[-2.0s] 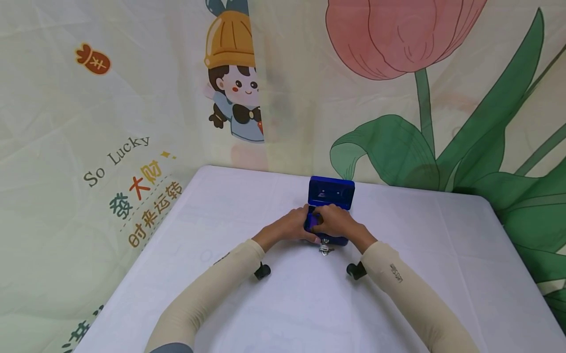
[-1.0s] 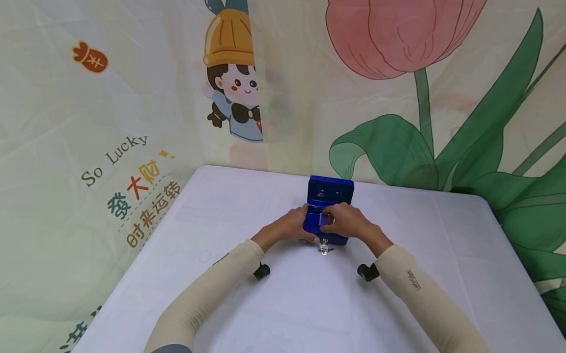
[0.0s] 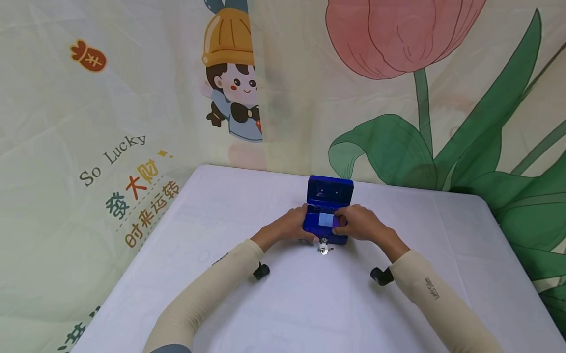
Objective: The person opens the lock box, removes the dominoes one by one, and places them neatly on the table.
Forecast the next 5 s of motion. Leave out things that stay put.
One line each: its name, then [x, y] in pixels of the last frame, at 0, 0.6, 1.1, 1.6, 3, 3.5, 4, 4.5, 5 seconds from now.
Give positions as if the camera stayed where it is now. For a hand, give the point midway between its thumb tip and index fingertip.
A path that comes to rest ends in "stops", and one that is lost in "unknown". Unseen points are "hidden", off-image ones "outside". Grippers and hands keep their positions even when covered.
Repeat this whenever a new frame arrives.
purple domino: [336, 223] [340, 224] [345, 225] [348, 226] [357, 230] stops
right hand: [318, 223] [322, 225] [328, 227] [330, 228] [339, 232] stops

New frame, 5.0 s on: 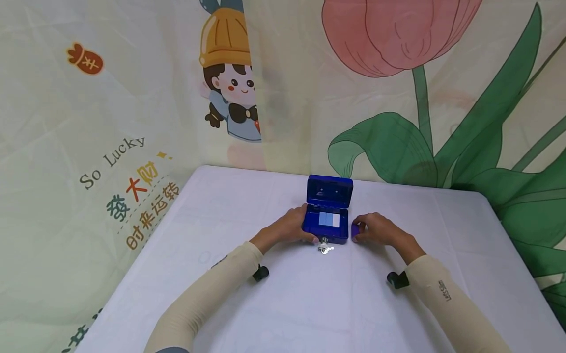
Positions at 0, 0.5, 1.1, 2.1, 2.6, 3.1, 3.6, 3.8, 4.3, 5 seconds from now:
right hand: [337, 232] [337, 232] [337, 232] [339, 229] [337, 222] [323, 218] [312, 218] [310, 219] [307, 220] [305, 220]

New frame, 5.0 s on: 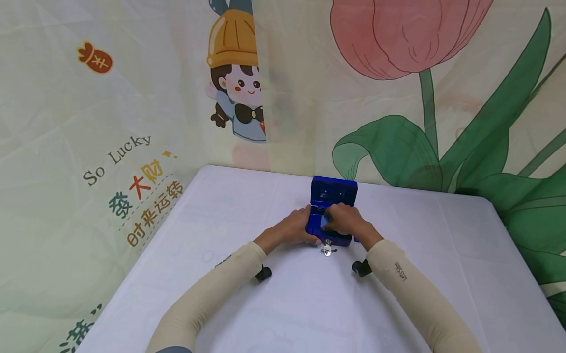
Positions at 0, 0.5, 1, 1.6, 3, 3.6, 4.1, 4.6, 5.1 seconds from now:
light blue domino: [324, 221] [321, 222] [317, 224] [312, 224] [312, 224] [312, 224] [313, 223] [316, 224] [318, 223]
right hand: [308, 222] [304, 224] [301, 225] [297, 224] [296, 223] [296, 223] [296, 223] [299, 223] [301, 223]

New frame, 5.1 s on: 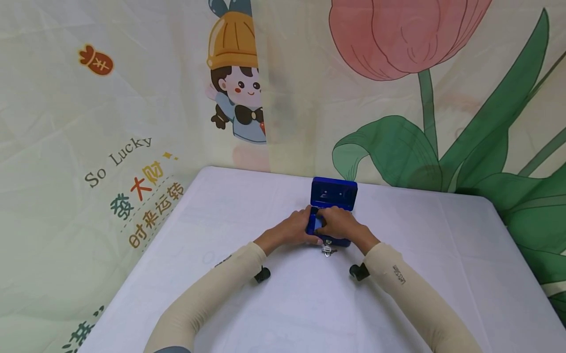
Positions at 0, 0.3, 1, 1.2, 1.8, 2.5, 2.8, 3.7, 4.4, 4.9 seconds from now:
light blue domino: [318, 224] [320, 223] [324, 222] [326, 223] [331, 222] [336, 221] [341, 219] [354, 221] [364, 224] [368, 227]
right hand: [301, 223] [302, 224] [306, 223] [308, 223] [313, 222] [319, 222] [322, 220] [336, 222] [345, 226] [348, 228]

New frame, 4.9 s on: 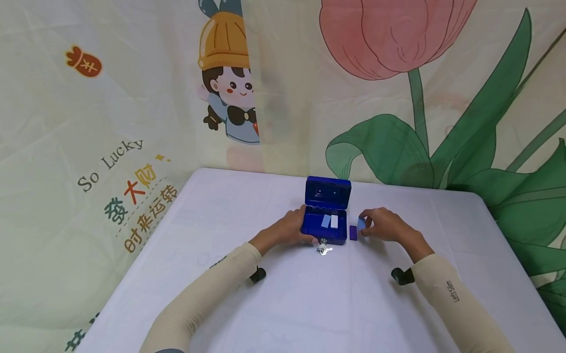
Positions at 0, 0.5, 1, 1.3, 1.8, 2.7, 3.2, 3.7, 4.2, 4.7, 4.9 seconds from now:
right hand: [343, 226] [345, 229] [345, 232] [345, 233] [345, 234] [345, 234] [345, 234] [341, 225] [328, 219] [320, 220] [318, 220]

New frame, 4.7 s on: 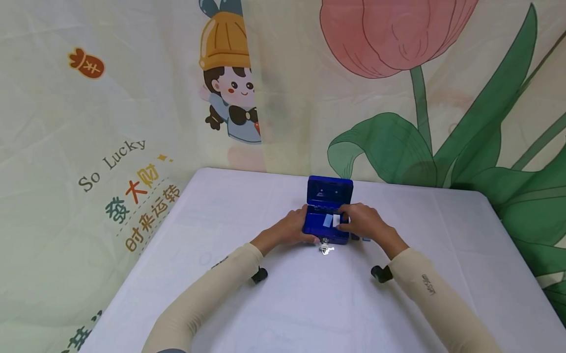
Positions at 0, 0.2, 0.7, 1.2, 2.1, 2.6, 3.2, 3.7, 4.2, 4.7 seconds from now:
light blue domino: [328, 221] [328, 221] [328, 221] [328, 221] [317, 221] [310, 222] stops
white domino: [336, 221] [336, 221] [336, 221] [335, 220] [323, 221] [316, 222] stops
right hand: [321, 220] [319, 219] [314, 219] [316, 220] [306, 223] [299, 224] stops

